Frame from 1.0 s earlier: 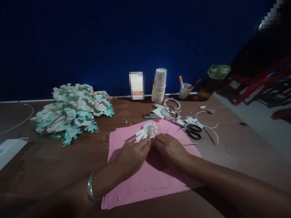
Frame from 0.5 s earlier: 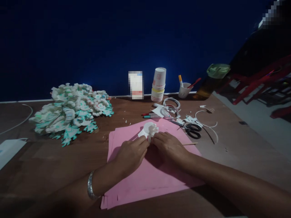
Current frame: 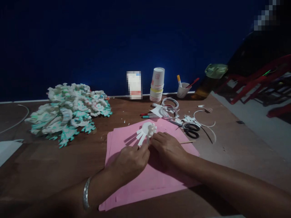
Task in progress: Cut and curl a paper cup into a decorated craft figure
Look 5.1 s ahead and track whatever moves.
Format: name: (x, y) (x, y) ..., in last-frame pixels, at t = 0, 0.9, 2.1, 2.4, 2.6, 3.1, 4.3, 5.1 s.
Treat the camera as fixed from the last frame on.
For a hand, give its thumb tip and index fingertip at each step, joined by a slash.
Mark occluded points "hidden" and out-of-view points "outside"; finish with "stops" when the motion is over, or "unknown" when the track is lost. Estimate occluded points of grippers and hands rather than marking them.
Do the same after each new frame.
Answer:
white cut paper cup with curled strips: (147, 131) (148, 131) (149, 131) (150, 131) (150, 131) (152, 131) (154, 133) (150, 132)
thin wooden stick: (183, 143) (185, 145) (185, 142) (185, 142) (186, 143) (192, 149) hidden (173, 141)
left hand: (143, 152)/(146, 151) (140, 150)/(142, 151) (142, 150)/(143, 149) (142, 149)/(143, 150) (143, 148)/(143, 150) (144, 147)/(147, 143) (144, 143)/(146, 144) (140, 140)/(142, 142)
right hand: (153, 145)/(152, 148) (153, 146)/(152, 148) (155, 149)/(152, 149) (155, 147)/(151, 145) (155, 144)/(153, 145) (157, 144)/(156, 147) (162, 145)/(158, 144) (162, 142)/(158, 141)

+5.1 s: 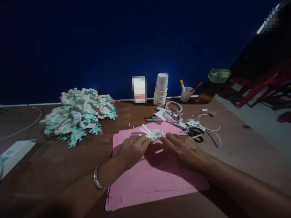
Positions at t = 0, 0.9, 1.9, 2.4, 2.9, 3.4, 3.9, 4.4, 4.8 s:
white cut paper cup with curled strips: (155, 134) (156, 135) (148, 130) (147, 130) (148, 131) stops
thin wooden stick: (177, 144) (173, 141) (184, 143) (190, 144) (188, 141) (187, 142) stops
left hand: (145, 142)/(146, 144) (150, 146)/(150, 146) (149, 145)/(146, 151) (151, 145)/(148, 149) (150, 146)/(149, 150) (147, 144)/(149, 147) (149, 146)/(148, 151) (149, 147)/(148, 153) (148, 147)/(148, 150)

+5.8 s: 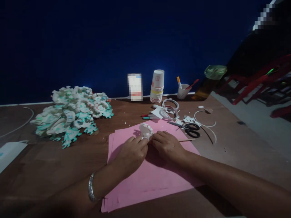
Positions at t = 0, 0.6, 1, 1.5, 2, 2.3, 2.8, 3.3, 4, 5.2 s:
white cut paper cup with curled strips: (146, 131) (147, 131) (148, 131) (149, 131) (149, 131) (150, 131) (149, 130) (150, 130) (150, 129) (151, 126)
thin wooden stick: (182, 141) (183, 140) (183, 140) (186, 144) (187, 144) (192, 147) (193, 147) (194, 147) hidden (201, 143)
left hand: (143, 146)/(144, 152) (145, 149)/(144, 152) (145, 149)/(144, 150) (146, 148)/(147, 144) (145, 148)/(145, 146) (147, 146)/(149, 141) (147, 148)/(148, 139) (147, 146)/(148, 141) (147, 143)/(146, 141) (142, 140)/(144, 138)
right hand: (152, 144)/(153, 147) (155, 152)/(151, 146) (154, 153)/(151, 147) (156, 143)/(157, 148) (156, 142)/(156, 146) (159, 142)/(159, 147) (159, 141)/(158, 143) (160, 141)/(159, 143) (160, 139)/(160, 141) (166, 134)/(167, 138)

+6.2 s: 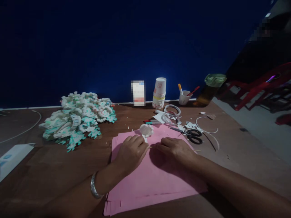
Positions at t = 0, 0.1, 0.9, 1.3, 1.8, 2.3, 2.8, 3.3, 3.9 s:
white cut paper cup with curled strips: (146, 131) (146, 131) (149, 135) (148, 135) (151, 138) (152, 137) (151, 137) (151, 137) (153, 138)
thin wooden stick: (196, 149) (195, 149) (189, 147) (185, 143) (190, 153) (189, 153) (184, 147) (184, 148) (189, 156)
left hand: (147, 147)/(145, 150) (147, 147)/(146, 150) (148, 150)/(149, 156) (148, 151)/(147, 157) (149, 154)/(150, 159) (146, 154)/(149, 157) (142, 154)/(145, 157) (148, 156)/(146, 160) (147, 154)/(147, 159)

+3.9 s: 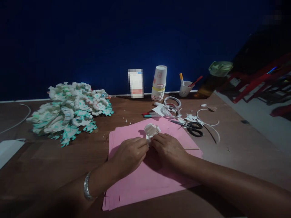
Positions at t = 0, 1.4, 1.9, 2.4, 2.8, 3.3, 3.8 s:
thin wooden stick: (189, 149) (188, 145) (186, 142) (188, 142) (189, 143) (193, 147) (193, 147)
left hand: (145, 148)/(145, 153) (144, 149)/(143, 154) (146, 149)/(145, 151) (146, 148)/(144, 151) (144, 146)/(143, 147) (147, 144)/(144, 144) (147, 145)/(145, 147)
right hand: (154, 148)/(152, 149) (154, 146)/(152, 150) (155, 144)/(153, 146) (156, 144)/(154, 145) (157, 143)/(157, 146) (161, 144)/(161, 147) (162, 146)/(162, 149)

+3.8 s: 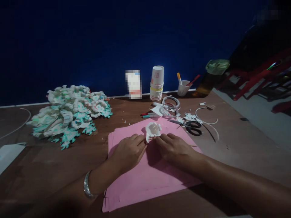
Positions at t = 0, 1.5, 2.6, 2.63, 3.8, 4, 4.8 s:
white cut paper cup with curled strips: (153, 130) (151, 129) (150, 131) (150, 131) (150, 131) (152, 131) (147, 128)
thin wooden stick: (192, 146) (196, 141) (155, 151) (155, 152) (158, 148) (161, 153) (151, 142)
left hand: (146, 146)/(144, 148) (145, 139)/(146, 139) (145, 142)/(144, 146) (145, 142)/(145, 146) (148, 151)/(150, 151) (148, 148)/(145, 153) (145, 145)/(143, 149)
right hand: (161, 146)/(161, 149) (164, 141)/(162, 142) (154, 138)/(150, 136) (154, 138)/(151, 137) (157, 141)/(151, 135) (160, 146)/(156, 137) (157, 139)/(155, 141)

